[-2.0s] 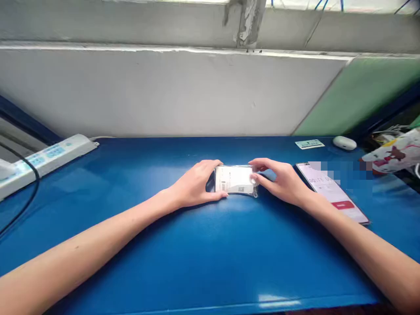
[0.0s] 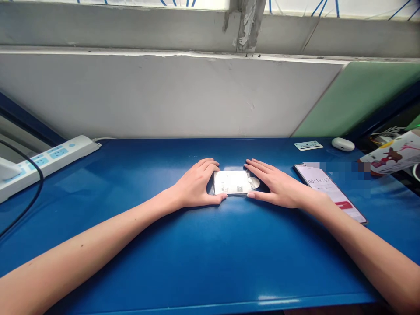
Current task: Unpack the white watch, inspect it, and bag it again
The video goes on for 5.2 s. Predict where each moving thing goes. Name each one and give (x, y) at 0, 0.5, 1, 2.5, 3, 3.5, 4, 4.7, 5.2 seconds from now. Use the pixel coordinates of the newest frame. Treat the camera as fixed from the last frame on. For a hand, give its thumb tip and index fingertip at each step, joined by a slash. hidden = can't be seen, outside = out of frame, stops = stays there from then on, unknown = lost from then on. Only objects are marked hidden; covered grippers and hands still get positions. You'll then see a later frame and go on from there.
right hand: (249, 196)/(244, 165) (244, 193)/(243, 166) (245, 193)/(243, 165) (251, 183)/(240, 170) (253, 183)/(240, 173) (256, 180)/(245, 172) (253, 181)/(245, 180) (249, 187)/(242, 177) (247, 186)/(243, 178)

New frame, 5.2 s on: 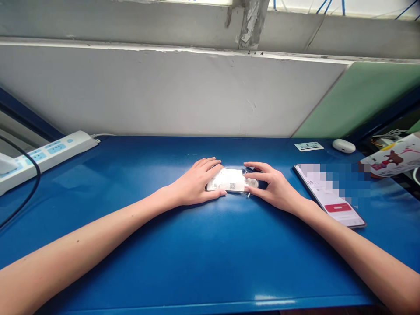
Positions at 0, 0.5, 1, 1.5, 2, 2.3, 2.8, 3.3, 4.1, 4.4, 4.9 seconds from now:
white wristwatch: (251, 181) (251, 179) (250, 178) (254, 177) (254, 176) (254, 176) (259, 170) (263, 163) (264, 154) (254, 165) (259, 151)
clear plastic bag with white label: (228, 180) (229, 180) (229, 179) (228, 178) (228, 178) (228, 178) (228, 178) (228, 178) (229, 180) (222, 174) (222, 174)
left hand: (226, 194)/(227, 169) (226, 195)/(225, 169) (226, 194)/(225, 169) (225, 192)/(223, 167) (225, 191)/(224, 167) (225, 191)/(224, 167) (224, 189)/(223, 167) (223, 190)/(222, 167) (228, 191)/(222, 152) (230, 184)/(234, 150) (235, 175)/(242, 176)
right hand: (246, 186)/(242, 178) (245, 186)/(242, 183) (252, 183)/(248, 177) (261, 180)/(255, 175) (251, 186)/(245, 174) (249, 185)/(245, 176) (261, 177)/(254, 166) (270, 167)/(262, 162) (273, 162)/(262, 153) (262, 172)/(252, 162) (247, 155)/(253, 159)

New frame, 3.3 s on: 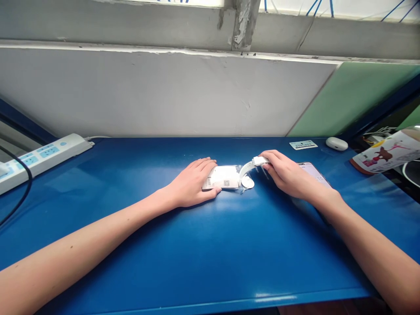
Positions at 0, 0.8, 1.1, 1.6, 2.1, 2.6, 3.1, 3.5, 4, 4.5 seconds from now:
white wristwatch: (258, 162) (259, 154) (248, 164) (252, 151) (231, 148) (229, 151) (224, 153) stops
left hand: (219, 190)/(218, 167) (223, 191)/(218, 152) (225, 184)/(228, 150) (230, 175)/(237, 176) (237, 173)/(247, 176) (234, 174)/(249, 175) (232, 171)/(246, 177) (231, 172)/(247, 186) (231, 171)/(242, 187) (231, 171)/(244, 184)
right hand: (264, 166)/(257, 161) (267, 161)/(257, 153) (257, 171)/(247, 161) (240, 155)/(247, 159) (226, 129)/(216, 147) (229, 127)/(215, 150) (228, 131)/(209, 147) (220, 141)/(203, 145) (222, 135)/(204, 145) (220, 140)/(204, 147)

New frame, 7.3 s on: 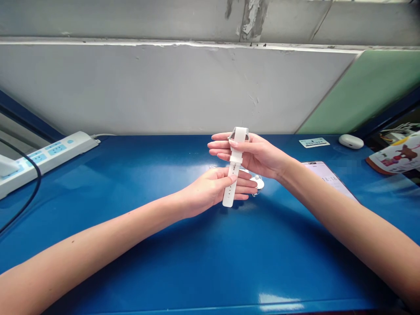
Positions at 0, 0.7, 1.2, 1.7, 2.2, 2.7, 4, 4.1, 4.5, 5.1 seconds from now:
white wristwatch: (238, 149) (237, 149) (236, 151) (250, 136) (239, 144) (232, 151) (233, 155) (233, 156) (233, 156) (234, 159)
left hand: (247, 174)/(259, 180) (245, 177)/(257, 183) (244, 179)/(254, 184) (255, 188)/(261, 181) (246, 170)/(249, 164) (250, 166)/(246, 182) (241, 166)/(251, 180) (241, 168)/(251, 181) (238, 167)/(247, 179) (242, 173)/(252, 184)
right hand: (228, 142)/(216, 138) (234, 129)/(216, 141) (232, 135)/(214, 144) (259, 114)/(241, 118) (233, 129)/(238, 139) (225, 138)/(221, 141) (236, 123)/(219, 139) (237, 122)/(218, 140) (243, 116)/(218, 137) (240, 118)/(214, 143)

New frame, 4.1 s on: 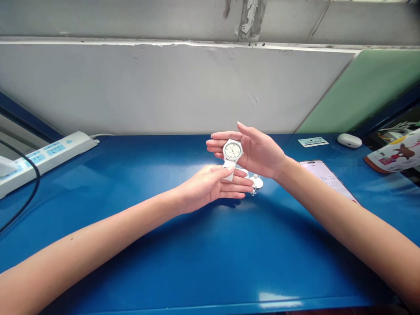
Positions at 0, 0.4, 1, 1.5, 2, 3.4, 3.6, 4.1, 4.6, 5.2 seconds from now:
white wristwatch: (232, 155) (232, 155) (233, 158) (228, 151) (239, 170) (250, 173) (253, 173) (251, 178) (248, 176) hidden
clear plastic bag with white label: (241, 174) (241, 174) (241, 174) (241, 174) (241, 174) (234, 175) stops
left hand: (240, 167)/(250, 179) (236, 166)/(246, 178) (241, 172)/(251, 183) (227, 164)/(230, 161) (225, 176)/(236, 165) (228, 184)/(232, 168) stops
right hand: (235, 121)/(217, 139) (241, 115)/(217, 136) (238, 117)/(213, 142) (232, 129)/(220, 141) (245, 165)/(241, 162) (258, 171)/(254, 169) (266, 166)/(262, 166) (254, 182)/(242, 162) (248, 188)/(238, 163) (256, 173)/(248, 167)

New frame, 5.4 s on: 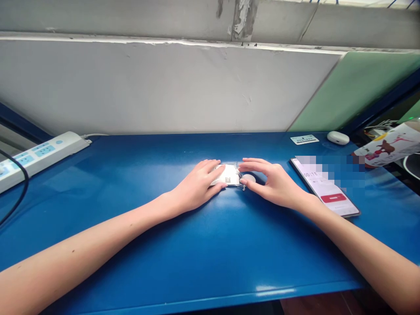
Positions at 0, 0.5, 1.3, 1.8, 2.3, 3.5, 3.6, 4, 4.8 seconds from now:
clear plastic bag with white label: (227, 175) (226, 175) (225, 176) (225, 177) (231, 177) (238, 185) (237, 185) (234, 182) (232, 181)
left hand: (225, 185)/(227, 169) (224, 185)/(226, 170) (223, 185)/(226, 171) (225, 189)/(226, 170) (225, 185)/(231, 169) (229, 209)/(233, 163) (229, 207)/(231, 163) (229, 202)/(227, 165) (229, 205)/(224, 165)
right hand: (244, 181)/(238, 173) (244, 182)/(235, 176) (233, 191)/(230, 174) (231, 187)/(227, 173) (248, 172)/(235, 164) (246, 165)/(241, 169) (245, 167)/(239, 164) (239, 187)/(234, 161) (244, 201)/(237, 161)

